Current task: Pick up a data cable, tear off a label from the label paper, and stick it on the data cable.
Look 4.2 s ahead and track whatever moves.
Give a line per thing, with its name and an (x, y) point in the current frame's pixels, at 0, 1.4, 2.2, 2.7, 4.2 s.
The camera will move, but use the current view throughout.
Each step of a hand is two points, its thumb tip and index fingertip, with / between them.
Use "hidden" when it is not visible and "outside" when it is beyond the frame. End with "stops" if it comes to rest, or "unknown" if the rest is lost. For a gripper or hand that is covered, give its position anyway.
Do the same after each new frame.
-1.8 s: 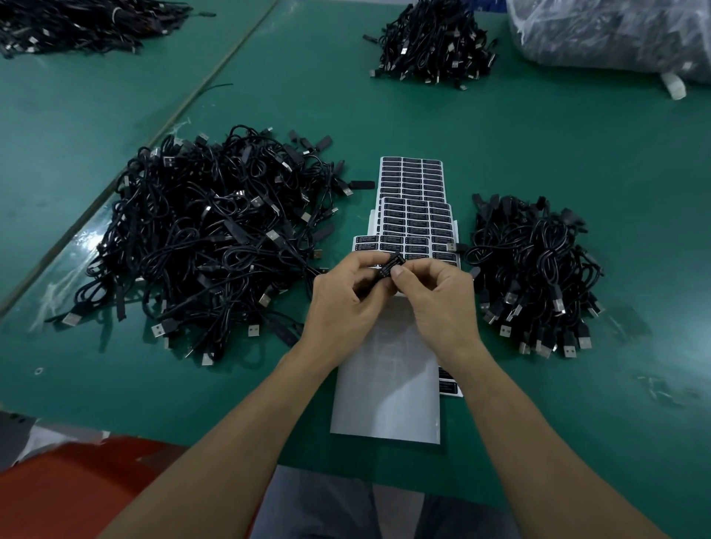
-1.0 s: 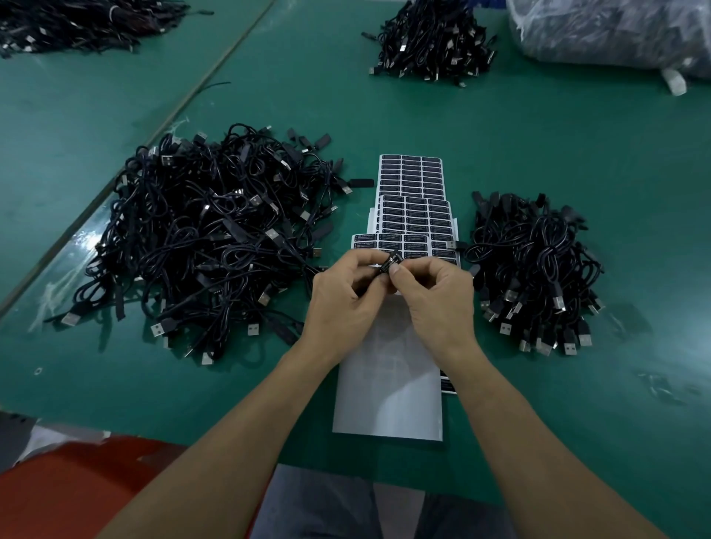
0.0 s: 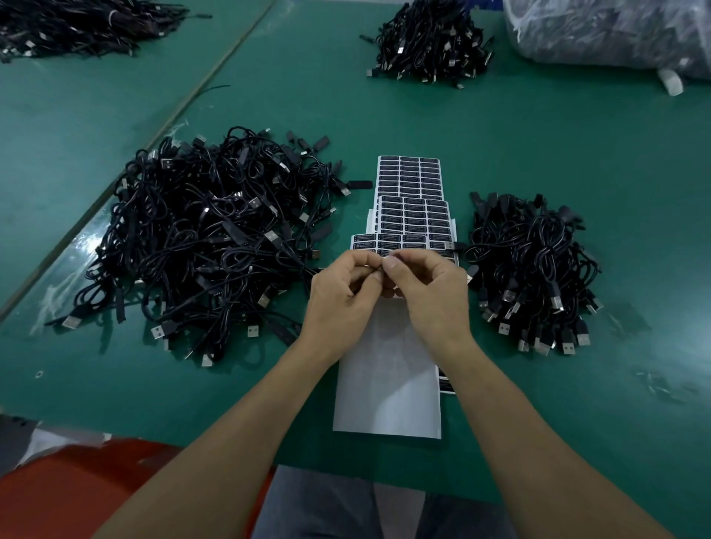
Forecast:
black USB data cable: (375, 280) (535, 206) hidden hidden hidden
black USB data cable: hidden hidden (314, 236) (383, 250) (406, 266)
left hand: (381, 270)/(388, 263) (323, 234)/(324, 250) (339, 237)/(336, 232) (367, 282)/(371, 277) (306, 252)/(310, 270)
right hand: (387, 260)/(386, 258) (524, 182)/(509, 205) (392, 290)/(390, 269) (379, 275)/(392, 197) (401, 271)/(407, 249)

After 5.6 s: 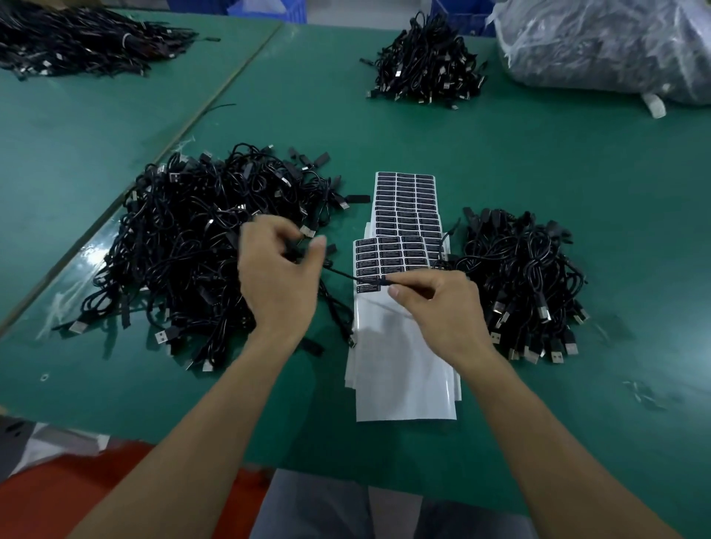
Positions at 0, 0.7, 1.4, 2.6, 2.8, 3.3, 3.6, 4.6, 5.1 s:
black USB data cable: (311, 261) (365, 273) (354, 272) (353, 278) (352, 278) (342, 271) (330, 265) (352, 268) (366, 279)
half-used sheet of black labels: (400, 323) (410, 317) (401, 312) (398, 321) (398, 321) (393, 322) (410, 332) (398, 339) (398, 339)
left hand: (319, 233)/(295, 233) (361, 271)/(362, 285) (360, 277)/(353, 292) (387, 296)/(353, 292) (382, 296)/(349, 293) (364, 283)/(340, 290) (359, 284)/(336, 287) (351, 271)/(359, 291) (376, 277)/(379, 263)
right hand: (390, 287)/(384, 275) (380, 302)/(415, 263) (385, 283)/(416, 250) (393, 296)/(392, 289) (390, 297)/(391, 293) (396, 290)/(414, 267) (412, 300)/(440, 242) (395, 264)/(392, 270) (392, 270)/(390, 267)

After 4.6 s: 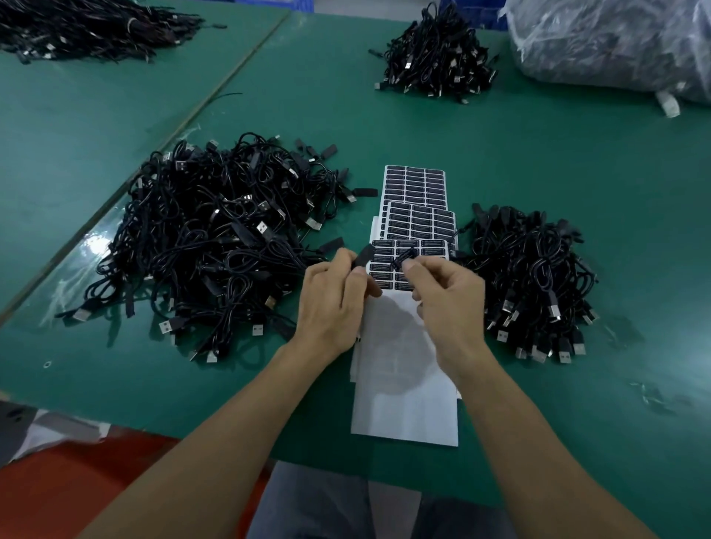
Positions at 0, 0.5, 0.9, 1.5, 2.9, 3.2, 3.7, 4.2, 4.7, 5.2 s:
black USB data cable: (360, 262) (374, 274) (373, 284) (375, 283) (374, 285) (376, 285) (374, 285) (374, 285) (376, 282) (384, 256)
small black label: (404, 259) (403, 259) (404, 261) (397, 266) (396, 270) (397, 271) (397, 271) (398, 270) (394, 258) (390, 245)
left hand: (359, 265)/(366, 286) (384, 272)/(387, 258) (386, 286)/(390, 263) (390, 286)/(393, 259) (386, 283)/(391, 274) (387, 285)/(393, 276) (386, 285)/(392, 277) (384, 285)/(392, 277) (390, 282)/(393, 281) (391, 256)/(391, 252)
right hand: (404, 260)/(401, 266) (400, 265)/(398, 263) (403, 268)/(402, 268) (396, 274)/(394, 274) (395, 275)/(395, 280) (394, 278)/(397, 284) (390, 275)/(395, 283) (391, 276)/(405, 287) (391, 264)/(391, 269) (404, 263)/(398, 237)

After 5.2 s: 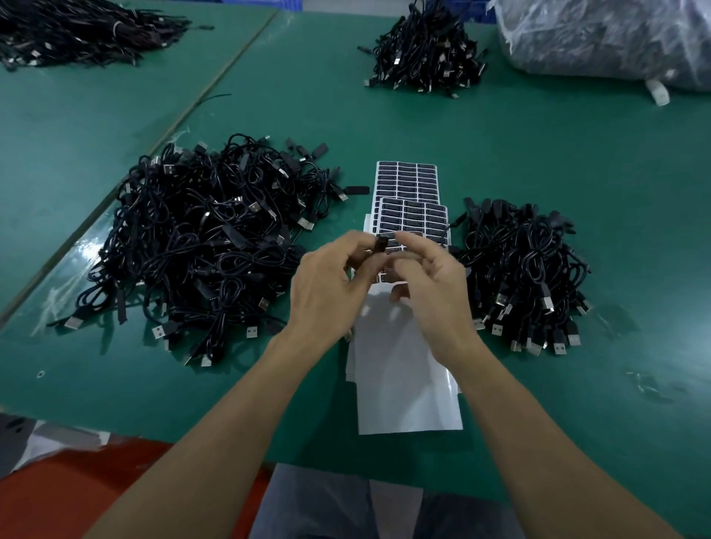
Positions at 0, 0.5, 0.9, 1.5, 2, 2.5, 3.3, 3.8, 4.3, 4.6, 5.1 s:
black USB data cable: (375, 253) (372, 245) (470, 221) hidden hidden hidden hidden hidden hidden hidden hidden
black USB data cable: hidden (337, 306) (337, 306) (339, 304) (345, 263) (294, 226) (364, 279) (369, 270) (362, 278) (353, 271) (380, 274)
half-used sheet of black labels: (404, 332) (404, 332) (404, 332) (404, 332) (404, 332) (404, 332) (404, 332) (407, 336) (386, 337) (368, 335) (374, 333)
small black label: (381, 242) (328, 185) hidden hidden hidden hidden hidden hidden hidden hidden hidden
left hand: (383, 254)/(383, 250) (341, 189)/(338, 198) (293, 213)/(307, 224) (330, 303)/(344, 288) (334, 255)/(334, 247) (263, 213)/(271, 213) (381, 262)/(375, 272) (369, 268)/(365, 275) (389, 296)/(357, 282) (389, 297)/(351, 286) (399, 286)/(385, 288)
right hand: (396, 260)/(390, 234) (351, 271)/(348, 259) (452, 215)/(446, 218) (407, 257)/(404, 244) (391, 260)/(382, 280) (373, 259)/(350, 279) (385, 276)/(367, 286) (377, 299)/(413, 256) (390, 282)/(412, 243) (402, 283)/(415, 262) (410, 290)/(403, 302)

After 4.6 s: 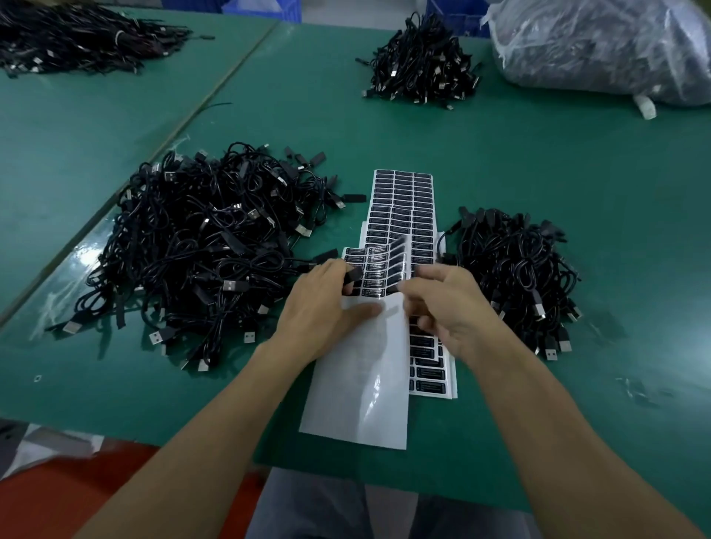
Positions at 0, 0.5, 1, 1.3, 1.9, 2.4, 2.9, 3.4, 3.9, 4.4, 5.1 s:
black USB data cable: (350, 277) (376, 280) (363, 277) (364, 274) (346, 270) (361, 261) (371, 279) (375, 275) (371, 275) (372, 284) (371, 286)
small black label: hidden hidden hidden hidden hidden (403, 247) (416, 247) (412, 257) (400, 263) (390, 265) (387, 267)
left hand: (385, 303)/(348, 292) (395, 292)/(381, 293) (390, 289)/(360, 296) (389, 278)/(361, 291) (372, 278)/(346, 287) (362, 264)/(375, 281) (383, 274)/(385, 266) (374, 274)/(376, 284) (373, 277)/(376, 282) (382, 284)/(381, 284) (383, 284)/(384, 291)
right hand: (398, 289)/(411, 268) (405, 295)/(399, 307) (402, 291)/(386, 293) (406, 291)/(395, 301) (385, 280)/(396, 278) (401, 252)/(400, 253) (396, 270)/(414, 253) (410, 261)/(409, 262) (399, 268)/(394, 268) (391, 270)/(386, 270) (390, 270)/(386, 270)

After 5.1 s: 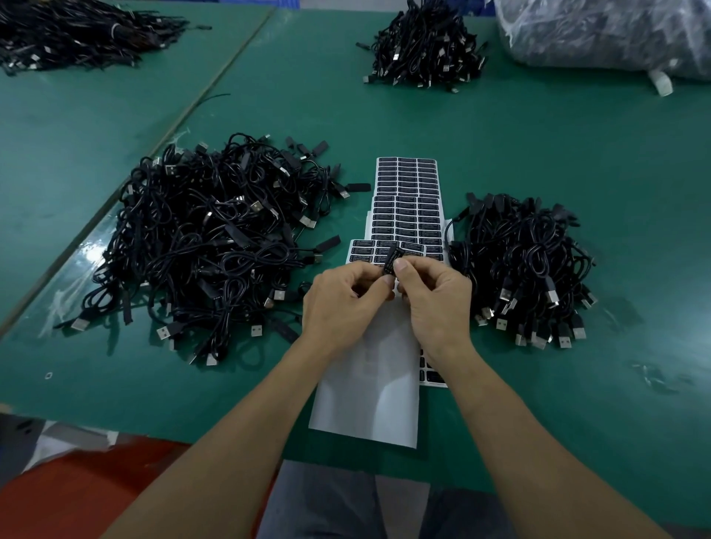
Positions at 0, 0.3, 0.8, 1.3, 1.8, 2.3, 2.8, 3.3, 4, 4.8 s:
black USB data cable: (378, 277) (377, 278) (376, 277) (377, 277) (377, 278) (376, 278) (376, 278) (376, 279) (384, 279) (386, 254)
small black label: (394, 257) (393, 258) (392, 258) (391, 259) (393, 258) (392, 259) (393, 259) (395, 260) (370, 230) (334, 187)
left hand: (390, 275)/(392, 282) (391, 274)/(394, 274) (388, 269)/(393, 277) (387, 272)/(392, 281) (388, 271)/(393, 278) (387, 272)/(395, 278) (386, 273)/(393, 277) (387, 273)/(393, 273) (388, 277)/(393, 276) (350, 191)/(344, 195)
right hand: (397, 260)/(393, 260) (395, 262)/(392, 261) (393, 262)/(390, 261) (393, 262)/(389, 263) (395, 262)/(392, 263) (388, 267)/(390, 267) (391, 264)/(392, 269) (389, 265)/(393, 270) (394, 251)/(389, 264) (374, 250)/(377, 230)

